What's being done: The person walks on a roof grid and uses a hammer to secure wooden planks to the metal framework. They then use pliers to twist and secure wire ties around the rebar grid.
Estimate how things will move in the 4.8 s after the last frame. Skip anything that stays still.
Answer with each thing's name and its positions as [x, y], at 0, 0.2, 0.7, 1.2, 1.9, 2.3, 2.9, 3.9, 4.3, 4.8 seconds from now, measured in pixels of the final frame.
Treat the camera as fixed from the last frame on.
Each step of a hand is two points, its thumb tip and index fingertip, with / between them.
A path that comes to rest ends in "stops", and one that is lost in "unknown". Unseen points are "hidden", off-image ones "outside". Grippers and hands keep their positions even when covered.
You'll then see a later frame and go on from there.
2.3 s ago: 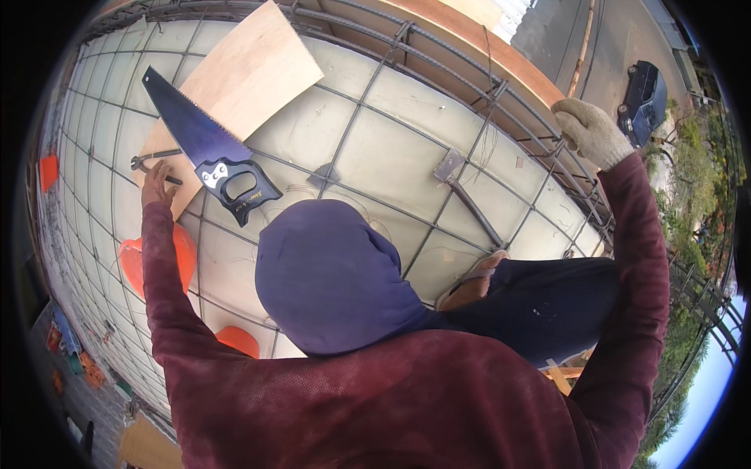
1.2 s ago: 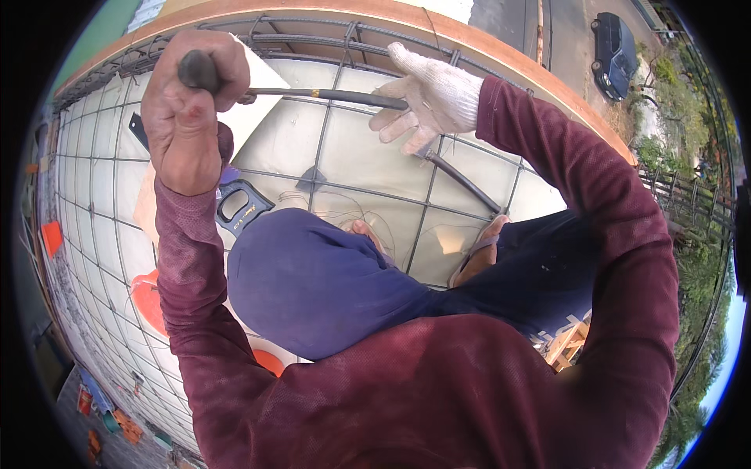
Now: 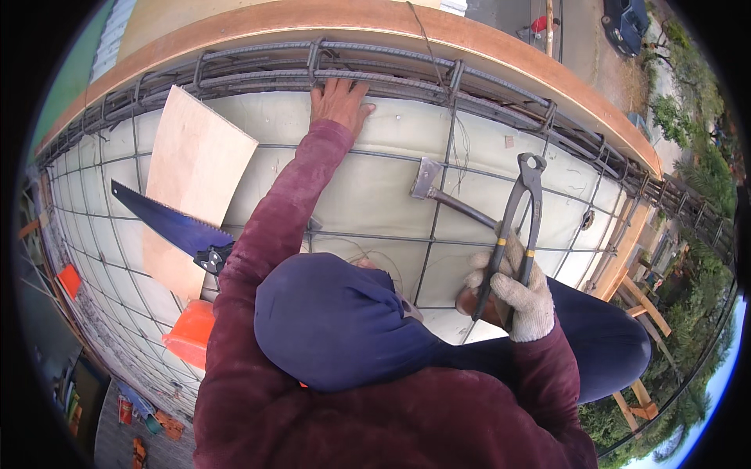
metal pincer pliers: [516, 229] [508, 232] [502, 238] [470, 240] [463, 172] [428, 94] [417, 99] [407, 112] [469, 123] [485, 218]
left hand: [367, 109]/[365, 91] [359, 109]/[359, 96] [349, 138]/[355, 126] [351, 138]/[356, 126] [341, 107]/[339, 93] [374, 110]/[362, 83] [376, 111]/[363, 81] [369, 99]/[366, 85] [368, 101]/[362, 89] [411, 188]/[426, 174]
right hand: [499, 282]/[495, 233] [492, 285]/[484, 242] [492, 281]/[483, 256] [466, 284]/[458, 262] [515, 192]/[480, 153] [468, 95]/[443, 72] [458, 94]/[429, 70] [459, 104]/[433, 83] [596, 105]/[501, 44] [581, 228]/[538, 188]

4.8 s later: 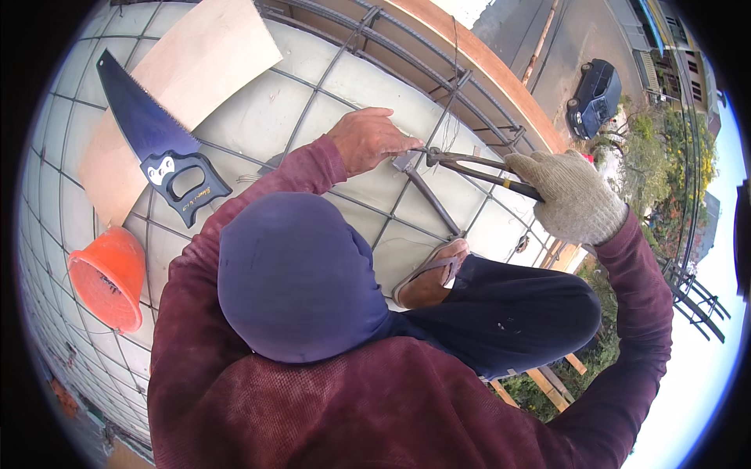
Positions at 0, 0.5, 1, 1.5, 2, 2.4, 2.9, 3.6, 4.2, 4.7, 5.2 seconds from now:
metal pincer pliers: [481, 169] [475, 215] [474, 200] stops
hatchet-style hammer: [425, 188] [425, 188] [425, 188] [416, 181] [411, 111] [403, 115] [410, 125] [425, 122] [412, 126] [435, 118] [411, 126]
small nail: [420, 150] [393, 106] [388, 92] [386, 85] [362, 57] [362, 57] [366, 57] [395, 99] stops
left hand: [400, 151]/[418, 141] [377, 115]/[380, 111] [376, 94]/[378, 89] [377, 88]/[377, 84] [356, 65]/[356, 58] [357, 66]/[356, 60] [358, 64]/[358, 59] [386, 100]/[393, 94] stops
right hand: [551, 196]/[521, 161] [499, 241]/[474, 216] [498, 228]/[496, 208] [421, 210]/[429, 198] [420, 155]/[426, 152] [417, 147]/[422, 156] [419, 154]/[425, 157] [423, 160]/[423, 166] [414, 155]/[418, 163] [424, 155]/[418, 161] [411, 155]/[414, 163]

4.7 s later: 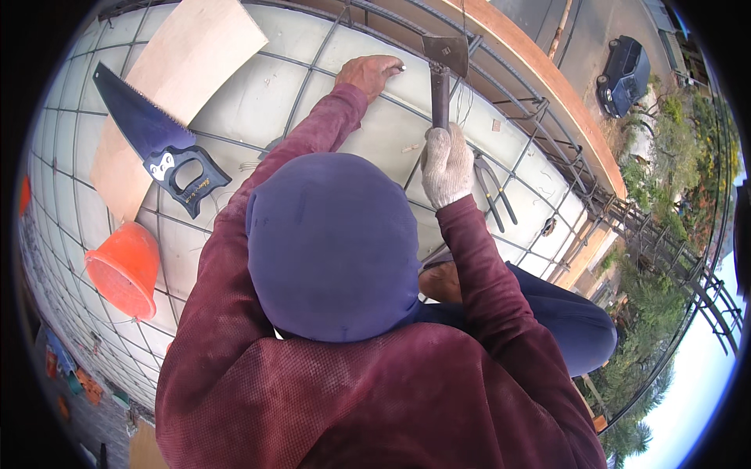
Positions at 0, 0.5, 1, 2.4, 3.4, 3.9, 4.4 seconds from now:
hatchet-style hammer: [441, 89] [419, 99] [432, 87] [570, 121] [425, 100] [439, 86] [507, 103]
left hand: [396, 69]/[399, 66] [397, 71]/[398, 67] [360, 35]/[359, 20] [341, 36]/[330, 21] [346, 31]/[340, 21] [340, 39]/[334, 28] [338, 32]/[333, 21]
right hand: [433, 130]/[430, 137] [422, 131]/[427, 139] [428, 128]/[430, 134] [499, 125]/[472, 120] [429, 133]/[438, 135] [436, 124]/[437, 134] [461, 132]/[448, 135]

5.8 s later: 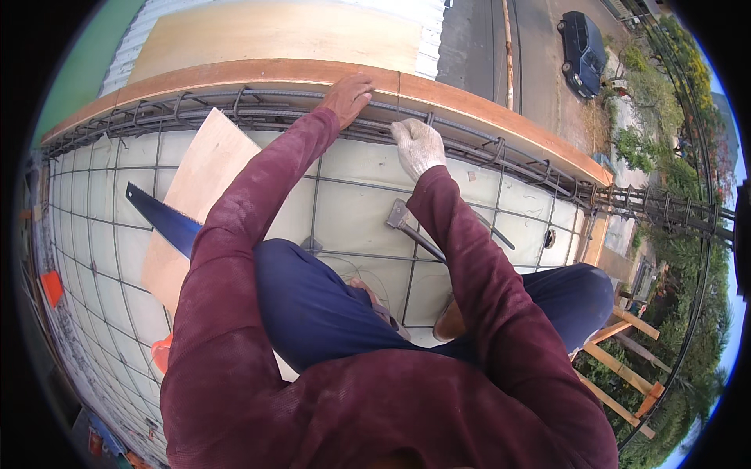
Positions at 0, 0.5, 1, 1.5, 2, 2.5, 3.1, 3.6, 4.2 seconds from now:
thin tie wire: [398, 103] [394, 147] [399, 155] [390, 154] stops
left hand: [368, 97]/[371, 83] [379, 140]/[381, 141] [382, 145]/[379, 140] [367, 156]/[367, 149] [371, 161]/[371, 156] [371, 169]/[367, 164] [359, 175]/[375, 164] [373, 160]/[377, 153] [380, 163]/[383, 156]
right hand: [394, 125]/[400, 130] [379, 152]/[372, 159] [386, 159]/[383, 168] [394, 167]/[387, 158] [387, 167]/[383, 161] [383, 170]/[382, 164] [376, 177]/[382, 168] [381, 169]/[382, 164] [387, 164]/[383, 172]

